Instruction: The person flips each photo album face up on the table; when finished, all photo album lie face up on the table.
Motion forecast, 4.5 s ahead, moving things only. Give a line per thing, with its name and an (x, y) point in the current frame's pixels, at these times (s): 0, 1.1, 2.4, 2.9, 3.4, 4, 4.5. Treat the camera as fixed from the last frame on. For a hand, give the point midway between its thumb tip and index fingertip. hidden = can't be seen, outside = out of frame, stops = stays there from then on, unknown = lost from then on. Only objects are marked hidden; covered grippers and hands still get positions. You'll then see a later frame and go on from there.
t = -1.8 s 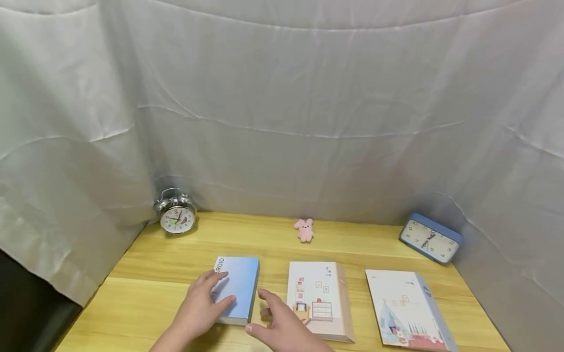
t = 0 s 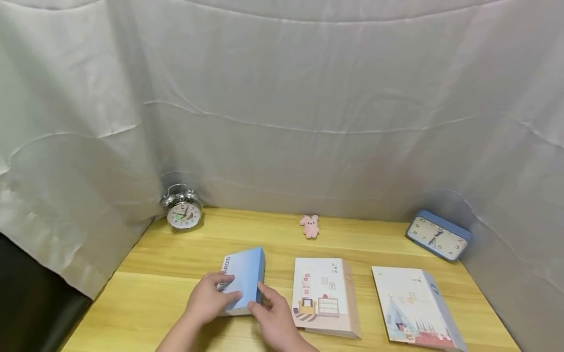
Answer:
left hand: (240, 286) (249, 269) (240, 263) (230, 262) (220, 266) (215, 269) (215, 270)
right hand: (256, 293) (266, 285) (245, 290) (242, 297) (244, 301) (248, 302) (253, 297)

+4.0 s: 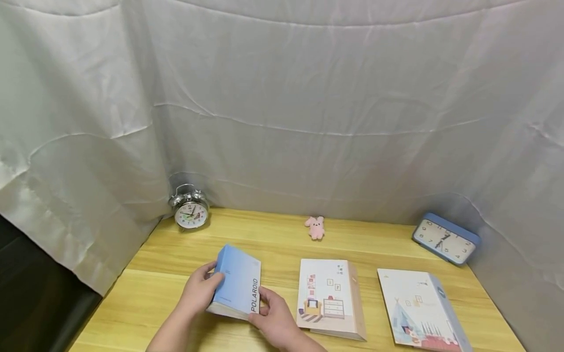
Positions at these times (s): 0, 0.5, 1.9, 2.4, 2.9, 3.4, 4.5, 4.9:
left hand: (221, 268) (222, 269) (222, 279) (220, 278) (219, 277) (241, 278) (313, 292) (313, 291)
right hand: (254, 302) (259, 297) (250, 303) (251, 303) (256, 303) (330, 293) (353, 289) (355, 286)

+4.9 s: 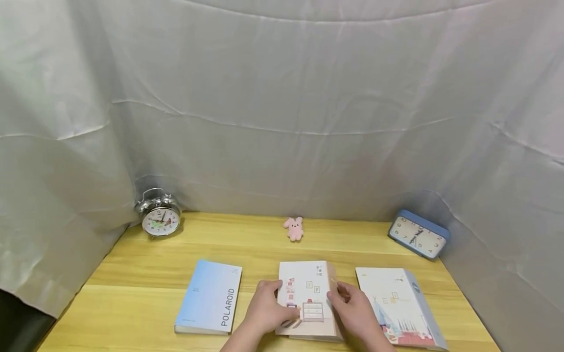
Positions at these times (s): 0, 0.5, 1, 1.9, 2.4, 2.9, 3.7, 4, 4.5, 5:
white and peach photo album with room drawing: (308, 299) (310, 299) (309, 298) (310, 296) (312, 295) (315, 293) (314, 290) (311, 288) (306, 286) (299, 286)
left hand: (293, 295) (297, 297) (300, 297) (299, 296) (297, 295) (305, 295) (313, 288) (309, 285) (304, 275) (308, 278)
right hand: (334, 287) (335, 288) (333, 289) (335, 284) (335, 283) (341, 280) (332, 281) (323, 286) (315, 292) (311, 295)

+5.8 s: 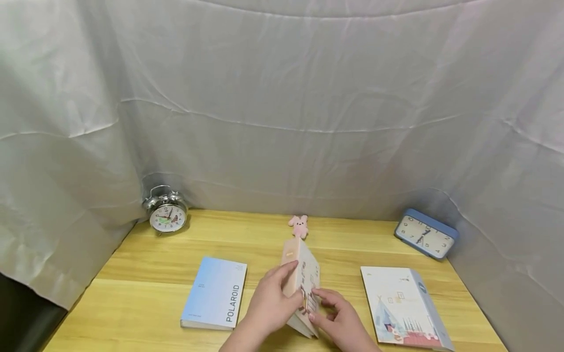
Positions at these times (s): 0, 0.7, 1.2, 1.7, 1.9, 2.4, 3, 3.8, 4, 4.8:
left hand: (301, 276) (296, 291) (295, 294) (292, 295) (291, 296) (292, 295) (321, 292) unknown
right hand: (311, 301) (319, 305) (316, 309) (315, 312) (315, 312) (319, 307) (372, 279) (426, 304) (432, 307) (432, 300)

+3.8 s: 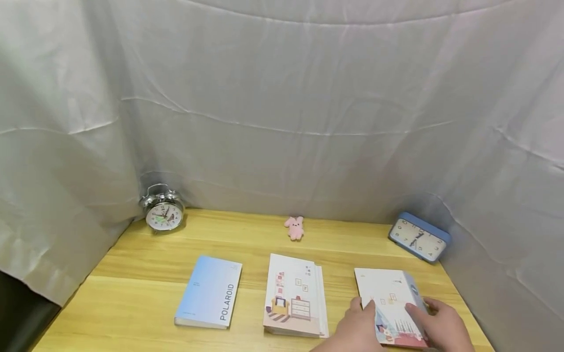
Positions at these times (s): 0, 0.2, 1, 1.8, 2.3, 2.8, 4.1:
white and gray-blue photo album with tent drawing: (394, 307) (394, 308) (396, 305) (400, 299) (391, 294) (380, 293) hidden
right hand: (418, 305) (424, 308) (424, 301) (429, 286) (408, 290) (394, 297) unknown

